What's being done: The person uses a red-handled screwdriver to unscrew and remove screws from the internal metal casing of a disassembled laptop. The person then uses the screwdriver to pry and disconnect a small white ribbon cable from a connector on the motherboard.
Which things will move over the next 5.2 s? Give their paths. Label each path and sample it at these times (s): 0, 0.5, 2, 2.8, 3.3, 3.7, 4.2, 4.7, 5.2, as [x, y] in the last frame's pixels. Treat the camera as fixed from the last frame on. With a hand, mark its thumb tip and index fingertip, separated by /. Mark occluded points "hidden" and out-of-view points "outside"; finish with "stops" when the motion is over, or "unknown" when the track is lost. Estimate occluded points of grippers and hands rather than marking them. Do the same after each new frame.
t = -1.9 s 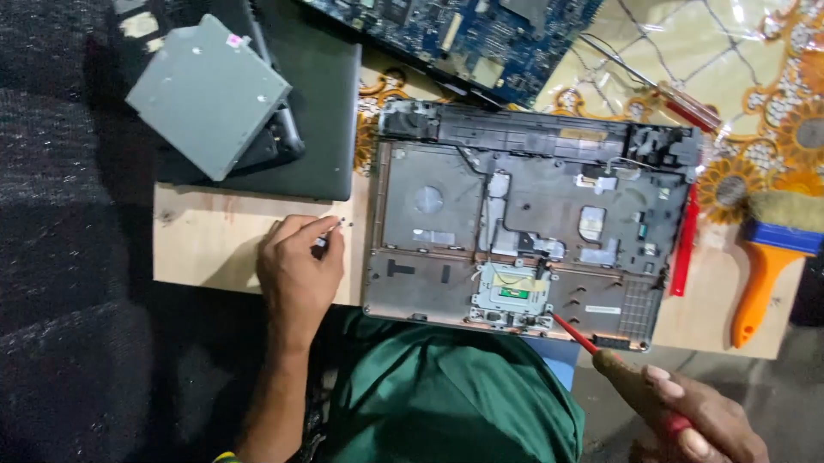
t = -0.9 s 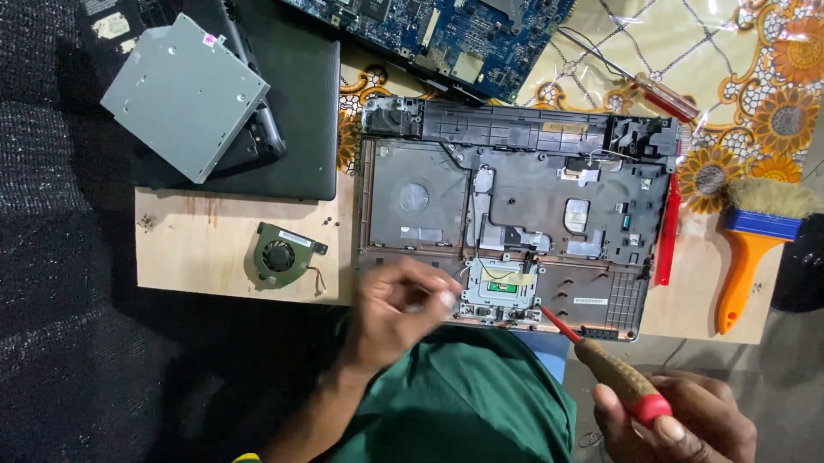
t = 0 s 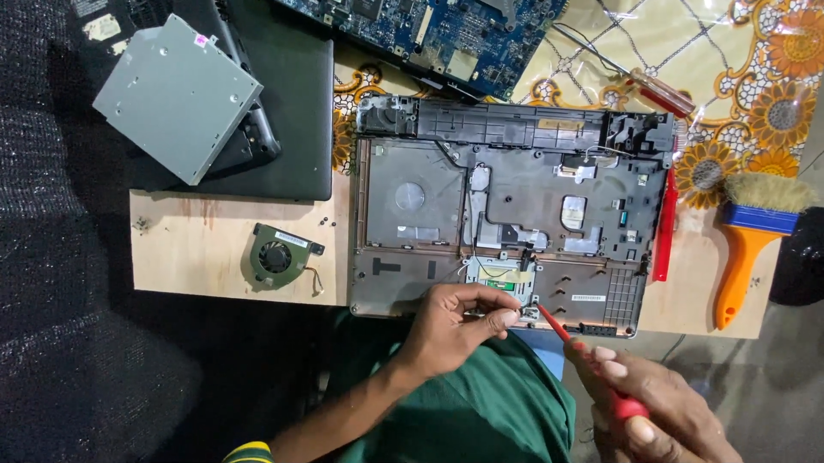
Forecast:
red screwdriver with tan grip: [590, 361] [586, 361] [638, 391] [637, 385] [641, 371] [605, 348] [582, 322] [585, 326] [602, 333]
tiny black screw: hidden hidden [522, 306] [520, 297] [532, 289] [512, 280] [497, 259] hidden hidden
thin gray wire: [458, 268] [458, 268] [458, 268] [458, 268] [454, 250] [450, 235] [456, 232] stops
left hand: [515, 319]/[519, 306] [518, 318]/[523, 310] [513, 311]/[522, 301] [508, 307]/[520, 291] [481, 290]/[486, 269] [453, 282]/[463, 271] [481, 272]/[477, 255] [487, 266]/[485, 253] [499, 261]/[496, 254]
right hand: [637, 427]/[609, 370] [612, 428]/[618, 366] [747, 425]/[744, 438] [739, 412]/[692, 397] [732, 397]/[687, 378] [635, 387]/[706, 408] [601, 366]/[670, 385] [604, 369]/[672, 389] [631, 374]/[699, 395]

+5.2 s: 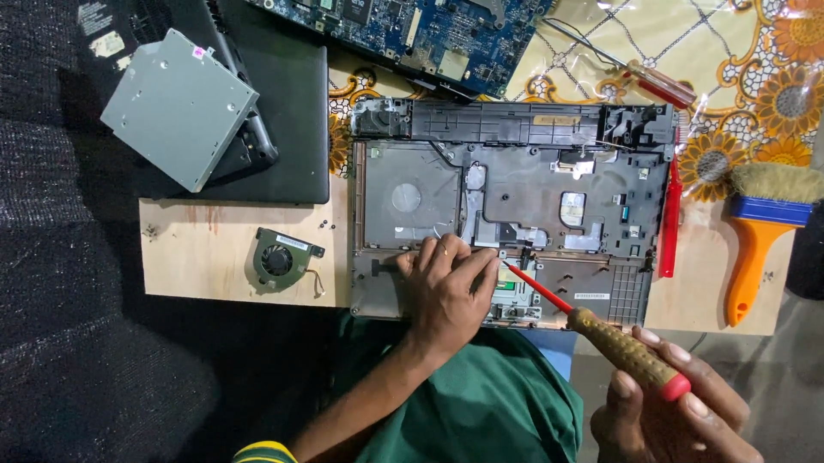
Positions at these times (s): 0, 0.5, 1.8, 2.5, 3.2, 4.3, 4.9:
red screwdriver with tan grip: [595, 329] [602, 330] [558, 323] [551, 317] [562, 312] [563, 315] [612, 362]
left hand: [495, 259]/[492, 252] [459, 263]/[461, 255] [460, 266]/[456, 268] [458, 262]/[455, 270] [462, 264]/[455, 280] [464, 262]/[457, 287] [459, 263]/[461, 270]
right hand: [626, 371]/[694, 392] [638, 373]/[705, 389] [586, 366]/[646, 381] [576, 360]/[642, 375] [586, 356]/[656, 370] [584, 361]/[658, 371] [643, 344]/[635, 307]

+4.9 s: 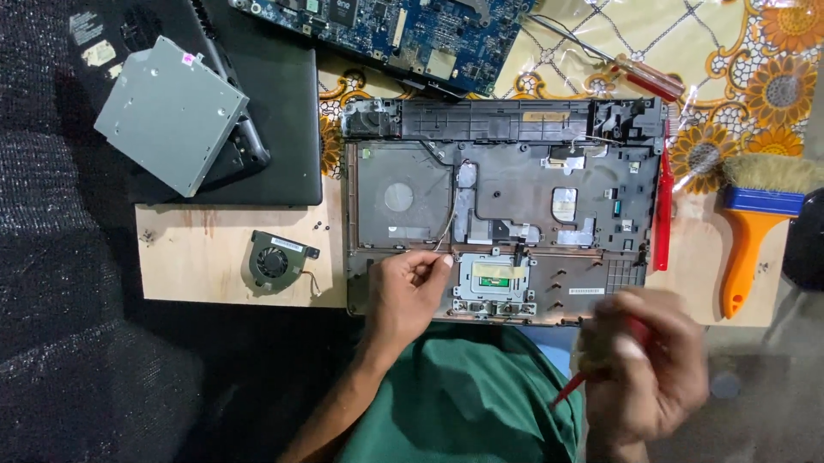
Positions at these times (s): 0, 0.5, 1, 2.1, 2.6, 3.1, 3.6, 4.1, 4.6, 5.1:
red screwdriver with tan grip: [600, 355] [557, 355] [563, 326] [508, 302] [502, 299] [500, 298] [496, 301] [488, 302] [454, 311] [449, 311]
right hand: [630, 337]/[622, 300] [608, 367]/[625, 336] [617, 363]/[667, 354] [537, 332]/[573, 329] [529, 327]/[565, 326] [529, 333]/[565, 330] [524, 334]/[558, 332] [514, 330]/[536, 326] [473, 368]/[473, 342] [461, 366]/[474, 341]

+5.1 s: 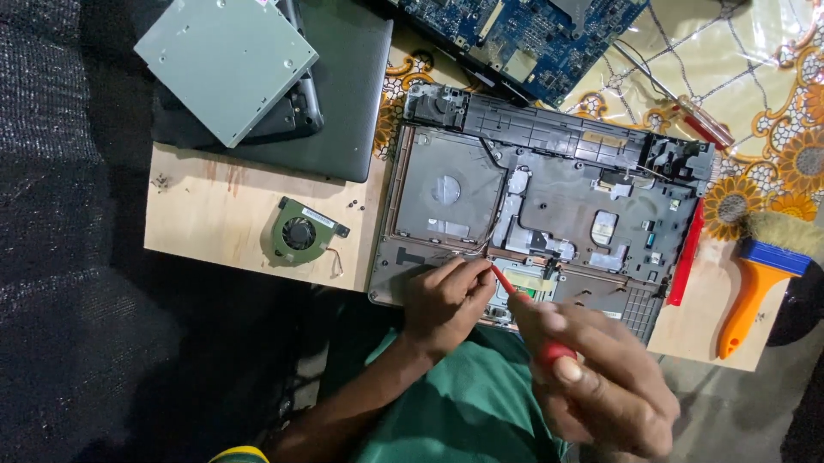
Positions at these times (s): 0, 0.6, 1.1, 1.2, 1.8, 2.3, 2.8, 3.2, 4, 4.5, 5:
red screwdriver with tan grip: [529, 316] [549, 313] [538, 318] [536, 321] [532, 322] [534, 318] [521, 341] [543, 329] [532, 319] [557, 318] [631, 351]
thin gray wire: [483, 244] [486, 238] [484, 238] [484, 237] [485, 236] [482, 248] [478, 259] [476, 268] stops
left hand: [488, 270]/[491, 265] [486, 274]/[498, 251] [486, 273]/[492, 252] [485, 274]/[492, 252] [487, 276]/[495, 253] [483, 324]/[498, 284] [530, 381]/[542, 318] [526, 329]/[550, 284] [530, 323]/[559, 297] [382, 234]/[383, 219] [342, 210]/[347, 208]
right hand: [529, 373]/[566, 351] [553, 331]/[600, 360] [547, 353]/[599, 368] [579, 375]/[597, 331] [532, 358]/[587, 376] [573, 364]/[582, 362] [514, 374]/[543, 374] [548, 355]/[574, 363] [553, 363]/[564, 352] [561, 353]/[604, 336] [669, 385]/[773, 418]

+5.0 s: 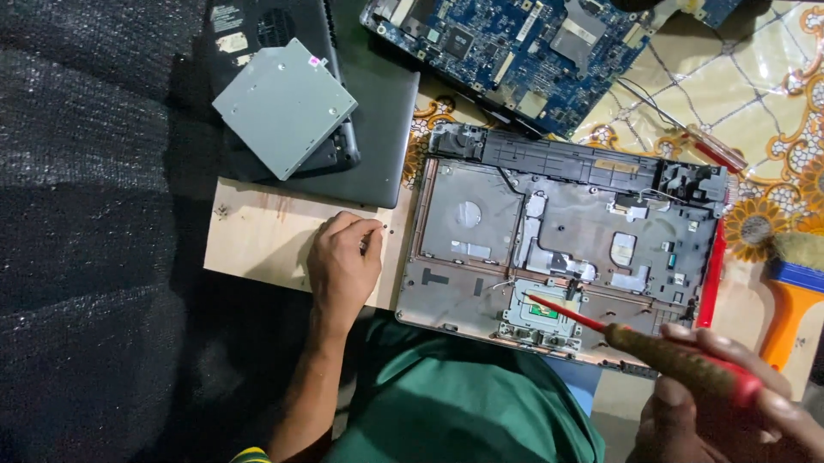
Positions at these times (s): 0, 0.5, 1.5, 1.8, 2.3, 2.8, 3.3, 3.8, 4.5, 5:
red screwdriver with tan grip: [637, 345] [694, 341] [677, 356] [667, 353] [674, 353] [684, 361] [658, 389] [630, 373] [618, 330] [618, 330]
tiny black screw: [382, 228] [426, 246] [533, 292] [529, 289] [532, 290] [548, 312] [564, 334] [581, 356] hidden hidden
left hand: [375, 230]/[379, 228] [464, 265]/[469, 259] [522, 298]/[530, 287] [520, 296]/[526, 287] [522, 300]/[529, 289] [519, 300]/[527, 289] [578, 346]/[587, 331] [581, 346]/[566, 337] [558, 329]/[563, 309] [559, 331]/[561, 313]
right hand: [675, 377]/[770, 398] [765, 388]/outside [742, 411]/outside [722, 398]/[817, 402] [741, 406]/outside [755, 419]/outside [611, 370]/[607, 363] [586, 364]/[588, 360] [585, 304]/[590, 299] [586, 308]/[591, 289]

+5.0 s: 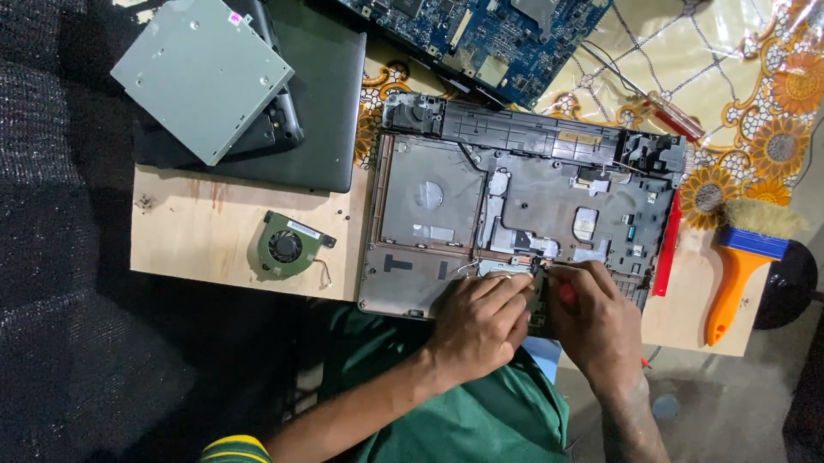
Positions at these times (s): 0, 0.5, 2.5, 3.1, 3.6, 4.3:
red screwdriver with tan grip: [583, 307] [580, 308] [708, 386] [638, 351] [631, 347] [628, 343]
left hand: [527, 314]/[529, 295] [523, 316]/[528, 296] [521, 312]/[540, 283] [525, 320]/[541, 277] stops
right hand: [552, 288]/[557, 268] [549, 287]/[551, 276] [708, 399]/[738, 381] [701, 383]/[671, 359] [648, 363]/[697, 364] [640, 362]/[714, 368]

